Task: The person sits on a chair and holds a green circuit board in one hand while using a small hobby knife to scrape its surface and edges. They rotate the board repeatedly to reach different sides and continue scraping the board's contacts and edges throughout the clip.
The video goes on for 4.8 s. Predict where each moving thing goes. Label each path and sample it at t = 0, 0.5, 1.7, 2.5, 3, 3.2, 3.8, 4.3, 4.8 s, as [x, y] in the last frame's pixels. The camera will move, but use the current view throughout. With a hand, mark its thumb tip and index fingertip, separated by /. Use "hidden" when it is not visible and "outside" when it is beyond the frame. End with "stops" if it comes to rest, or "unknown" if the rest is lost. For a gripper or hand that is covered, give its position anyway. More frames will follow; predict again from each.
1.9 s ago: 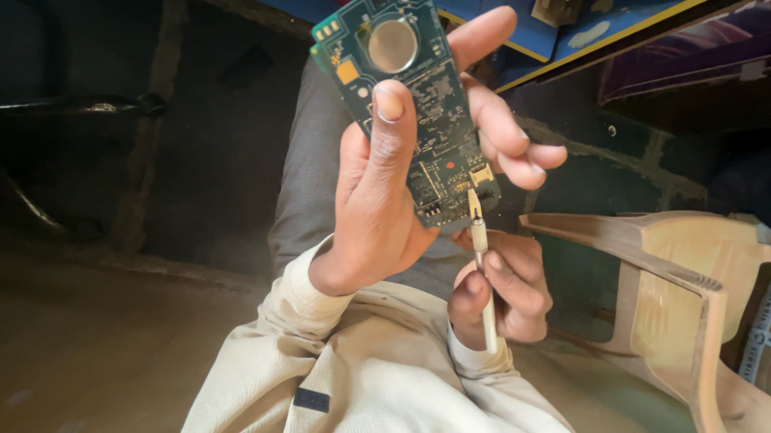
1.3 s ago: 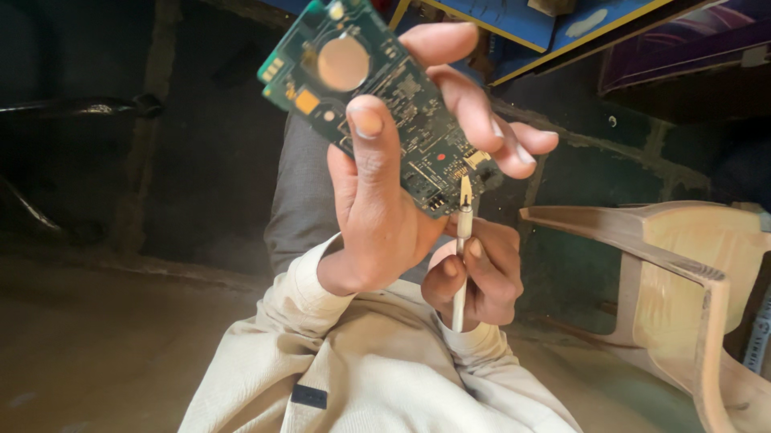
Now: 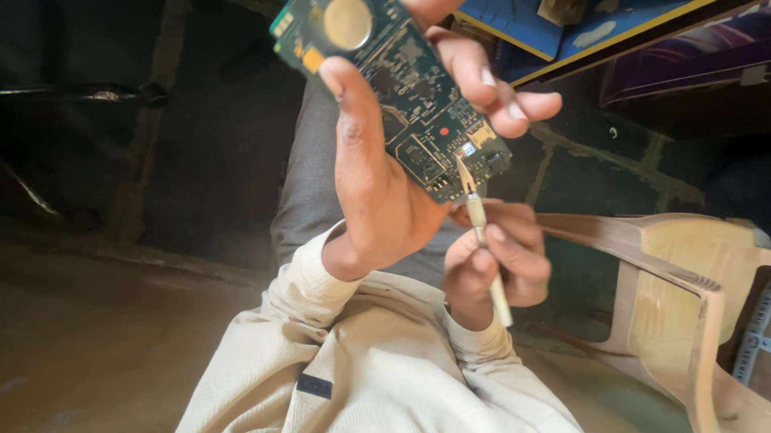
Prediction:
green circuit board: [392, 78] [417, 84] [361, 160] [378, 158] [382, 156] [382, 153] [374, 152] [387, 115] [394, 118]
silver hobby knife: [483, 243] [537, 242] [462, 238] [456, 244] [463, 233] [469, 229] [452, 215] [549, 188] [486, 217]
left hand: [315, 79]/[438, 37] [363, 80]/[460, 62] [398, 163]/[389, 126] [423, 143]/[395, 144] [428, 144]/[399, 145] [431, 139]/[401, 138] [429, 118]/[391, 123] [424, 100]/[391, 43] [431, 106]/[414, 75]
right hand: [484, 252]/[498, 229] [533, 243]/[546, 221] [457, 288]/[474, 247] [453, 293]/[467, 256] [454, 287]/[471, 251] [464, 280]/[481, 245] [447, 229]/[453, 216] [519, 245]/[544, 208] [466, 254]/[494, 234]

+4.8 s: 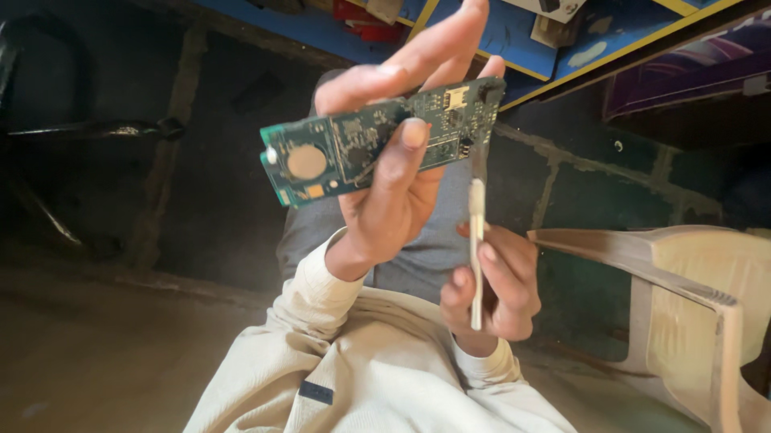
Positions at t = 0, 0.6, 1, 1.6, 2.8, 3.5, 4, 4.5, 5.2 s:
green circuit board: [379, 144] [393, 147] [388, 143] [412, 150] [438, 243] [389, 141] [385, 133] [332, 58] [366, 53]
silver hobby knife: [477, 231] [464, 223] [463, 222] [491, 268] [592, 155] [576, 142] [537, 211] [514, 181] [483, 225]
left hand: [413, 132]/[394, 107] [424, 132]/[417, 127] [416, 120]/[413, 126] [442, 133]/[443, 131] [471, 255]/[499, 222] [366, 137]/[401, 123] [365, 134]/[368, 44] [347, 50]/outside [389, 30]/[411, 13]
right hand: [460, 267]/[486, 247] [445, 251]/[468, 234] [448, 244]/[463, 235] [474, 290]/[498, 296] [566, 218]/[580, 199] [572, 191]/[570, 166] [547, 278]/[559, 232] [495, 227]/[521, 206] [468, 230]/[491, 210]

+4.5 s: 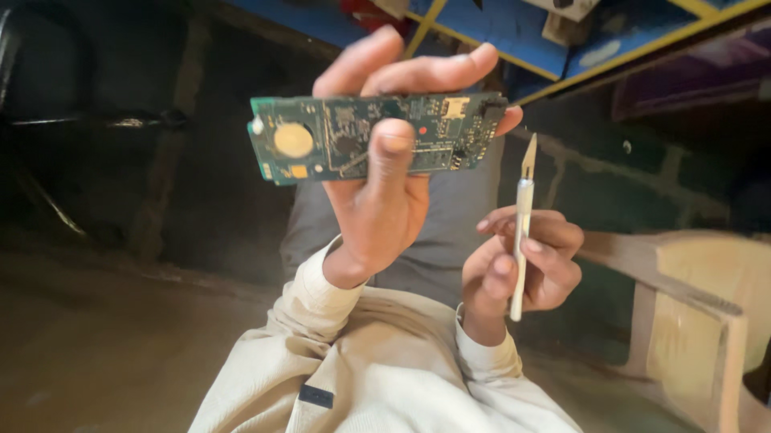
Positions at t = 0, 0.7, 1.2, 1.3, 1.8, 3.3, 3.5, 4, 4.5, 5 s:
green circuit board: [376, 136] [401, 122] [357, 109] [362, 104] [374, 115] [386, 119] [387, 116] [379, 132] [402, 132] [383, 146]
silver hobby knife: [523, 226] [495, 266] [481, 267] [486, 268] [484, 276] [480, 273] [476, 274] [478, 271] [485, 251] [465, 261]
left hand: [391, 134]/[387, 59] [423, 105]/[442, 90] [400, 99]/[421, 140] [406, 100]/[426, 140] [344, 92]/[431, 152] [324, 109]/[436, 165] [323, 104]/[440, 163] [321, 124]/[436, 167] [357, 125]/[458, 180] [346, 139]/[450, 181]
right hand: [505, 266]/[528, 247] [482, 270]/[502, 253] [471, 258]/[485, 248] [473, 262]/[485, 251] [476, 276]/[488, 259] [475, 280]/[487, 263] [482, 285]/[486, 263] [517, 285]/[480, 263] [527, 247]/[482, 231] [500, 254]/[458, 229]

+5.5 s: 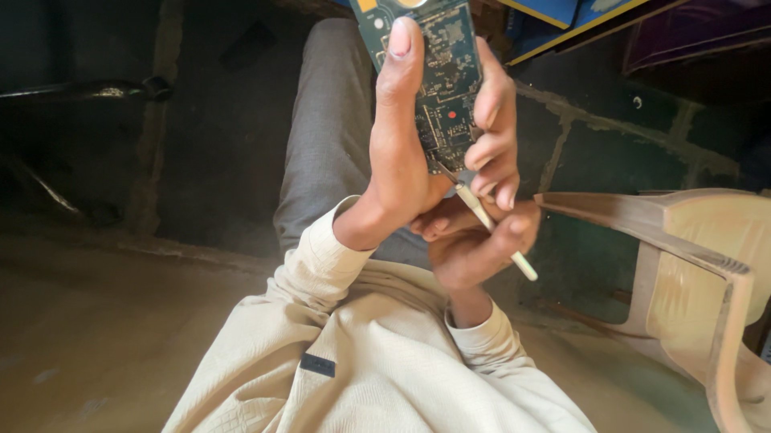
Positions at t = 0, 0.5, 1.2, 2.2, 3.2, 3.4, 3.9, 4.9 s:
green circuit board: [431, 66] [439, 72] [419, 62] [459, 64] [460, 73] [464, 67] [447, 66] [396, 47]
silver hobby knife: [484, 219] [479, 245] [477, 245] [513, 229] [490, 220] [517, 215] [497, 167] outside
left hand: [380, 9]/[475, 121] [397, 8]/[472, 124] [376, 15]/[460, 97] outside/[483, 122] [440, 12]/[500, 116] [444, 16]/[513, 98] [419, 31]/[491, 73] [411, 27]/[448, 12]
right hand: [537, 233]/[457, 223] [484, 265]/[481, 222] [467, 243]/[484, 227] [502, 232]/[506, 216] [476, 223]/[476, 203] [480, 204]/[488, 189] [465, 156]/[463, 142] outside

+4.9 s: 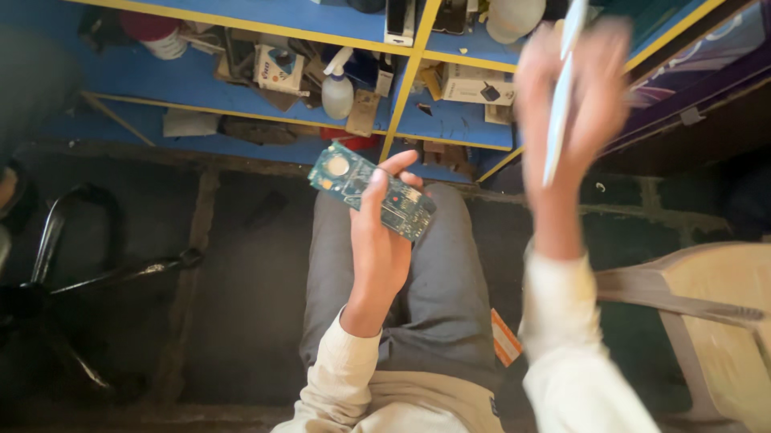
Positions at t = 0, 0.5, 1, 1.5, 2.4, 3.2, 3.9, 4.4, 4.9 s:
green circuit board: [371, 190] [384, 184] [349, 198] [373, 197] [359, 209] [360, 210] [369, 204] [386, 211] [370, 214]
silver hobby knife: [564, 78] [522, 174] [486, 256] [454, 328] [438, 334] [439, 332] [458, 310] [462, 326] [444, 329]
left hand: [379, 175]/[405, 160] [398, 178]/[402, 152] [295, 192]/[364, 157] [306, 196]/[402, 157] [293, 210]/[388, 175] [289, 216]/[381, 171] [300, 205]/[400, 173] [324, 196]/[421, 178] [300, 213]/[399, 181]

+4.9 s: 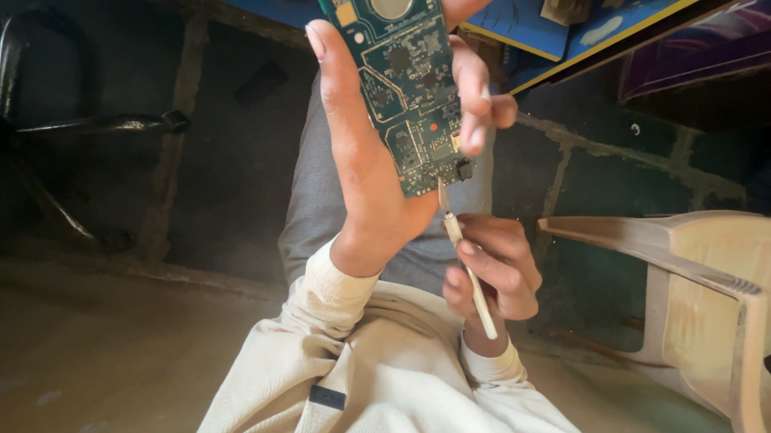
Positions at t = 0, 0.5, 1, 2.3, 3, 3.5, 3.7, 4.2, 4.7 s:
green circuit board: [407, 75] [415, 66] [392, 85] [353, 144] [322, 142] [415, 81] [458, 16] outside [514, 24]
silver hobby knife: [465, 259] [476, 262] [451, 257] [454, 269] [432, 257] [617, 249] [711, 218] outside [707, 226]
left hand: [298, 46]/[465, 28] [297, 32]/outside [292, 58]/[434, 34] [324, 208]/[383, 79] [237, 181]/[357, 94] [296, 110]/[493, 6] outside outside outside
right hand: [446, 266]/[466, 245] [462, 270]/[475, 250] [436, 265]/[453, 253] [458, 271]/[457, 240] [418, 252]/[433, 250] [575, 244]/[582, 223] [688, 222]/[644, 201] outside/[762, 177] [669, 220]/[650, 193]

